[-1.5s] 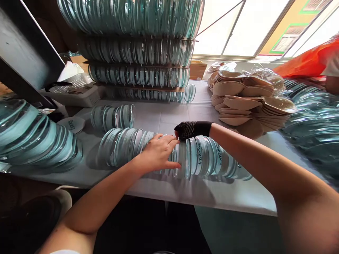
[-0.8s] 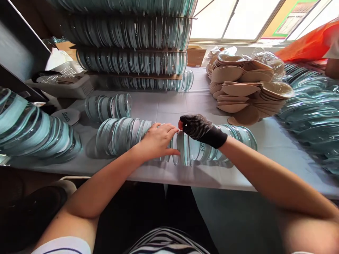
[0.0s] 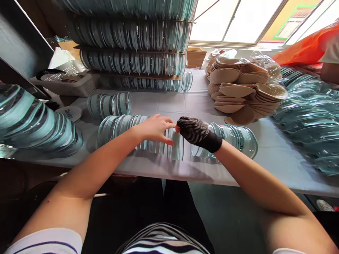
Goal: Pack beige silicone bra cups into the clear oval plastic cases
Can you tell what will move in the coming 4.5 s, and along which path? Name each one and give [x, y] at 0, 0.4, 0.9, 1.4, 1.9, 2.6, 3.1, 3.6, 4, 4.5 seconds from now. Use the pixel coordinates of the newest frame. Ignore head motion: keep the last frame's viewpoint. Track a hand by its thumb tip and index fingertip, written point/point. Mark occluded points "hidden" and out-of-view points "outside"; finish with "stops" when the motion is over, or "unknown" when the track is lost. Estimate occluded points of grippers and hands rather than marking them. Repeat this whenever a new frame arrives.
short row of clear oval cases: [226, 142] [226, 142] [226, 142] [209, 140] [206, 140] [211, 141] [213, 140] [213, 140] [213, 140] hidden
left hand: [174, 143]/[176, 129] [174, 144]/[176, 127] [173, 144]/[176, 125] [176, 147]/[178, 123] [184, 142]/[185, 125] [187, 145]/[188, 128] [185, 145]/[187, 127] [206, 144]/[203, 123] [205, 145]/[204, 126] [204, 144]/[201, 128]
right hand: [178, 129]/[175, 131] [174, 168]/[175, 166] [186, 163]/[181, 159] [223, 131]/[223, 124] [187, 120]/[182, 114] [190, 129]/[186, 127] [185, 167]/[181, 167] [204, 122]/[198, 120] [203, 125]/[195, 123] [211, 141]/[207, 142]

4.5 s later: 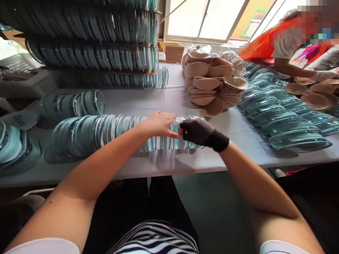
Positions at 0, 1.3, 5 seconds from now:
left hand: [178, 137]/[175, 123] [196, 138]/[195, 121] unknown
right hand: [184, 134]/[181, 135] [194, 119]/[188, 118] unknown

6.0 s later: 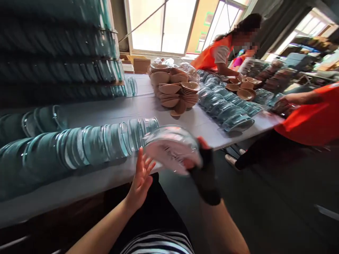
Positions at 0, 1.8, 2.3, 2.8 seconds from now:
clear oval case with teal trim and label: [172, 150] [146, 199] [146, 198] [122, 181]
left hand: [149, 174]/[144, 151] [131, 200]/[129, 198] [133, 200]/[124, 195] [119, 187]/[115, 176]
right hand: [185, 161]/[198, 138] [160, 165]/[157, 168] [169, 178]/[150, 167] [162, 169]/[146, 158]

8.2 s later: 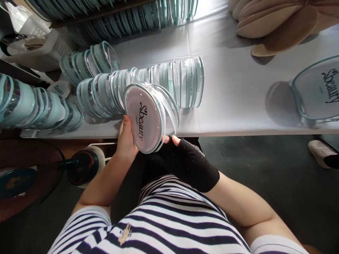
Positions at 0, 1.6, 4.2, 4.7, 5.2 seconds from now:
clear oval case with teal trim and label: [150, 118] [147, 120] hidden hidden [177, 97]
left hand: [125, 113]/[138, 112] [120, 122]/[142, 116] outside unknown
right hand: [173, 136]/[159, 137] [171, 154]/[160, 143] unknown

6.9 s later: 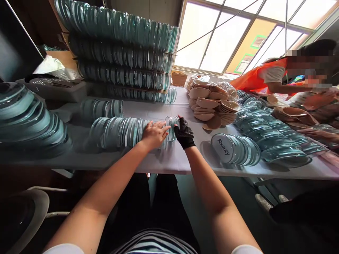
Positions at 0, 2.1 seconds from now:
clear oval case with teal trim and label: [173, 128] [175, 189]
left hand: [167, 133]/[170, 128] [146, 189]/[140, 187]
right hand: [177, 126]/[177, 118] [175, 206]/[169, 203]

